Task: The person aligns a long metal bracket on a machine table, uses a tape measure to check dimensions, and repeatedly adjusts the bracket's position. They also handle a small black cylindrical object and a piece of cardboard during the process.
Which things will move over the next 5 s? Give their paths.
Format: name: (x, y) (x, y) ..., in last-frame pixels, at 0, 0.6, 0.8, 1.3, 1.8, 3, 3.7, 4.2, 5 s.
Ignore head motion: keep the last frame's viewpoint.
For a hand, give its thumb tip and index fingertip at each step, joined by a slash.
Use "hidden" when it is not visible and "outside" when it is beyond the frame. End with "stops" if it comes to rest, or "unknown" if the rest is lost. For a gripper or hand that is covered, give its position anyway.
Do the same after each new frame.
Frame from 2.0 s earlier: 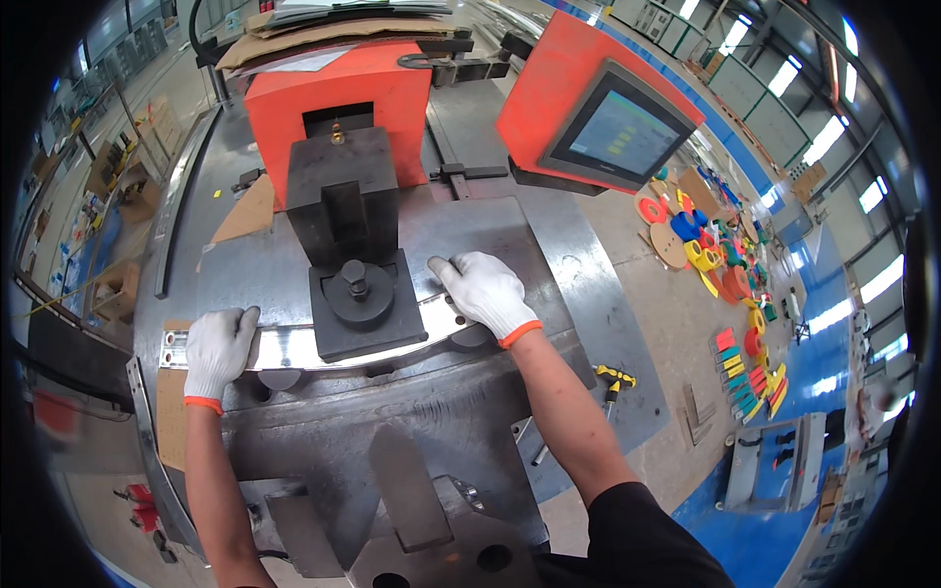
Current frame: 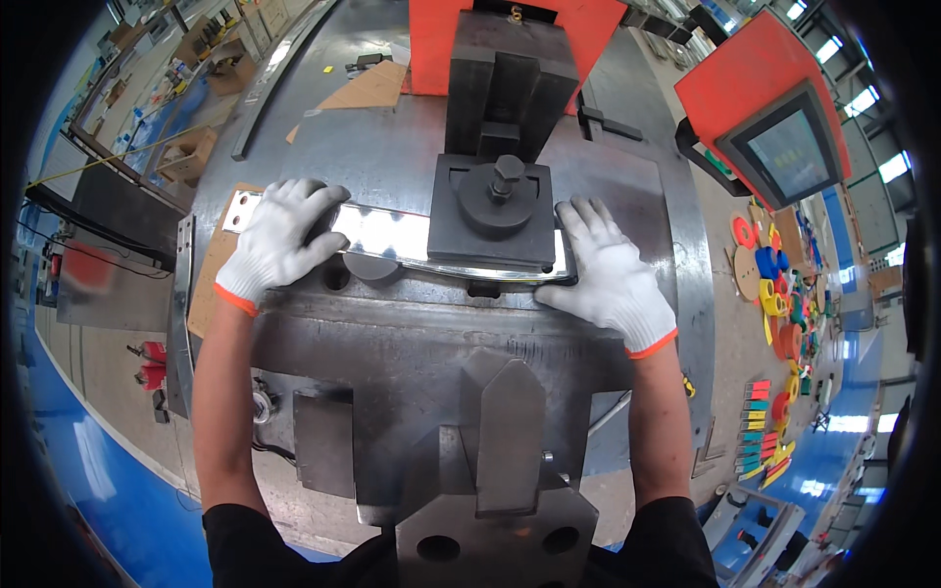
long shiny metal bracket with holes: (400, 237) (387, 236) (388, 237) (387, 234) (385, 236) (385, 211) (382, 214) (376, 204) (238, 229)
left hand: (334, 238)/(336, 196) (316, 235)/(332, 200) (316, 236)/(330, 202) (314, 237)/(330, 200) (310, 236)/(328, 199) (315, 208)/(335, 172) (296, 188)/(317, 162) (292, 154)/(314, 134) (190, 292)/(180, 268)
right hand: (542, 291)/(567, 208) (523, 285)/(570, 209) (525, 299)/(569, 209) (527, 297)/(570, 209) (526, 294)/(569, 213) (532, 256)/(561, 216) (530, 248)/(555, 231) (527, 245)/(548, 213) (539, 245)/(560, 208)

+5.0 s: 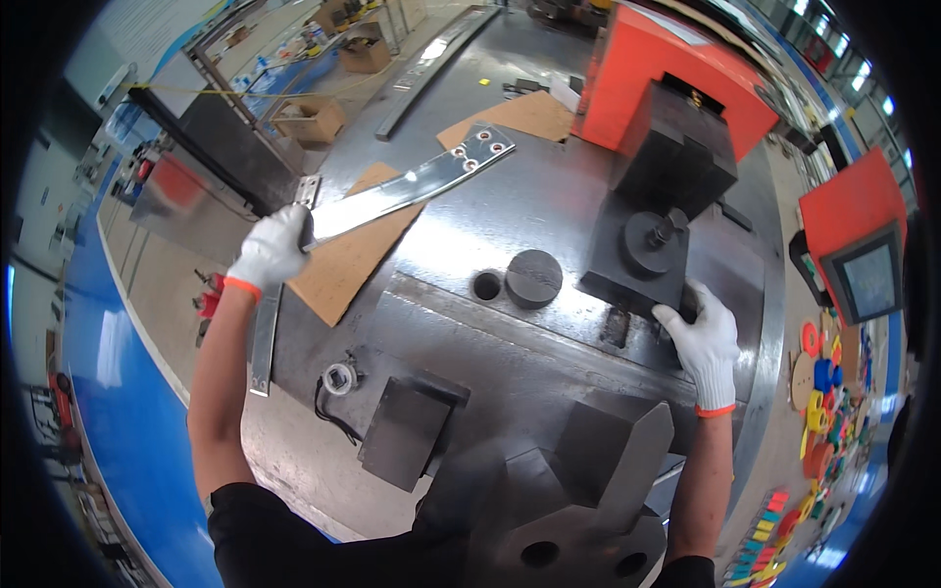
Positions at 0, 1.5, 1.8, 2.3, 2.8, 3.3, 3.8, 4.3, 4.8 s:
long shiny metal bracket with holes: (368, 206) (365, 193) (389, 194) (439, 215) (435, 231) (478, 208) stops
left hand: (304, 248)/(300, 221) (301, 179)/(320, 168) (237, 242)/(268, 208) (293, 298)/(313, 268) (339, 350)/(324, 316) (569, 228)/(539, 205) (618, 221)/(573, 206) (615, 216)/(576, 208) (622, 216)/(586, 214)
right hand: (659, 311)/(682, 282) (656, 310)/(682, 274) (660, 309)/(686, 273) (657, 308)/(683, 273) (651, 308)/(679, 273) (679, 263)/(671, 267) (671, 252)/(666, 261) (671, 249)/(663, 262) (673, 247)/(673, 262)

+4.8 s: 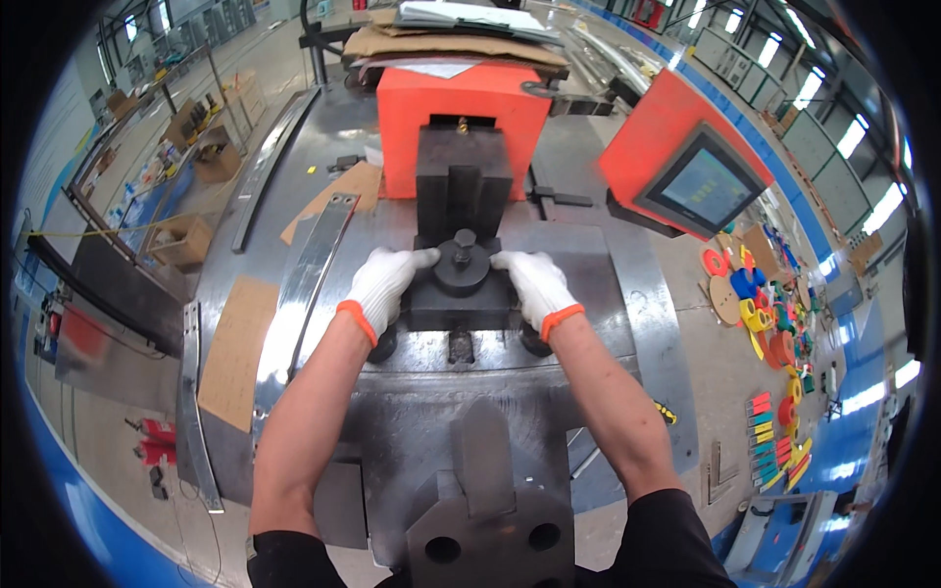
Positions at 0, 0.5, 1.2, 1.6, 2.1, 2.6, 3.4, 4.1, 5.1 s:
long shiny metal bracket with holes: (294, 301) (294, 301) (294, 301) (294, 301) (286, 321) (287, 318) (291, 344) (286, 349) (301, 332)
left hand: (439, 250)/(415, 260) (435, 239)/(430, 261) (440, 243)/(417, 258) (305, 357)/(260, 303) (266, 386)/(247, 337) (233, 403)/(223, 376) (207, 392)/(210, 359) (202, 398)/(207, 361) (209, 371)/(221, 332)
right hand: (499, 256)/(511, 268) (493, 245)/(507, 266) (497, 232)/(519, 249) (508, 231)/(530, 247) (504, 232)/(528, 251) (504, 234)/(529, 249) (508, 230)/(530, 249) (507, 229)/(528, 247) (501, 234)/(510, 245)

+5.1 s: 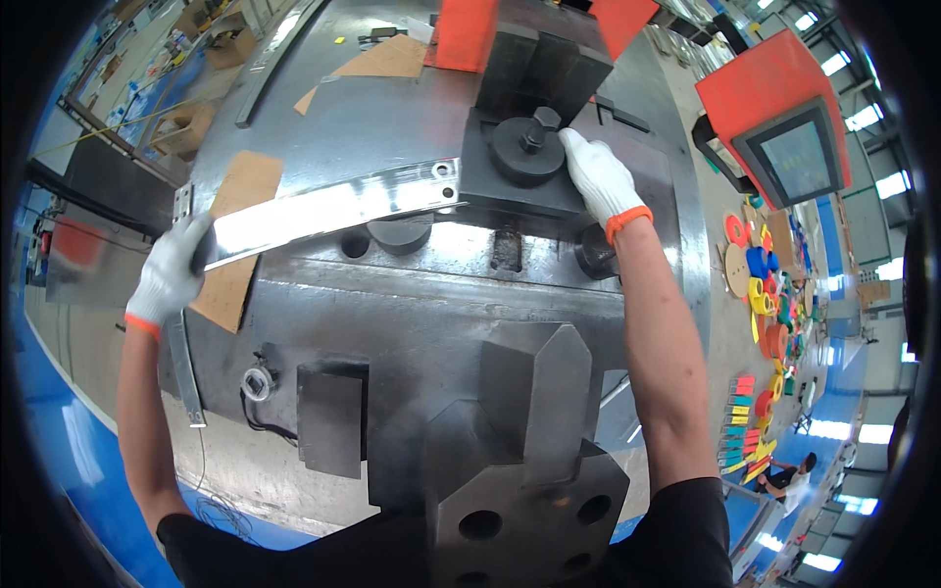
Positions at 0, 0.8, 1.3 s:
long shiny metal bracket with holes: (306, 215) (324, 201) (398, 201)
left hand: (194, 264)/(211, 217) (204, 238)/(223, 195) (278, 214)/(314, 168)
right hand: (567, 132)/(569, 149) (571, 139)/(576, 154) (566, 140)/(581, 167)

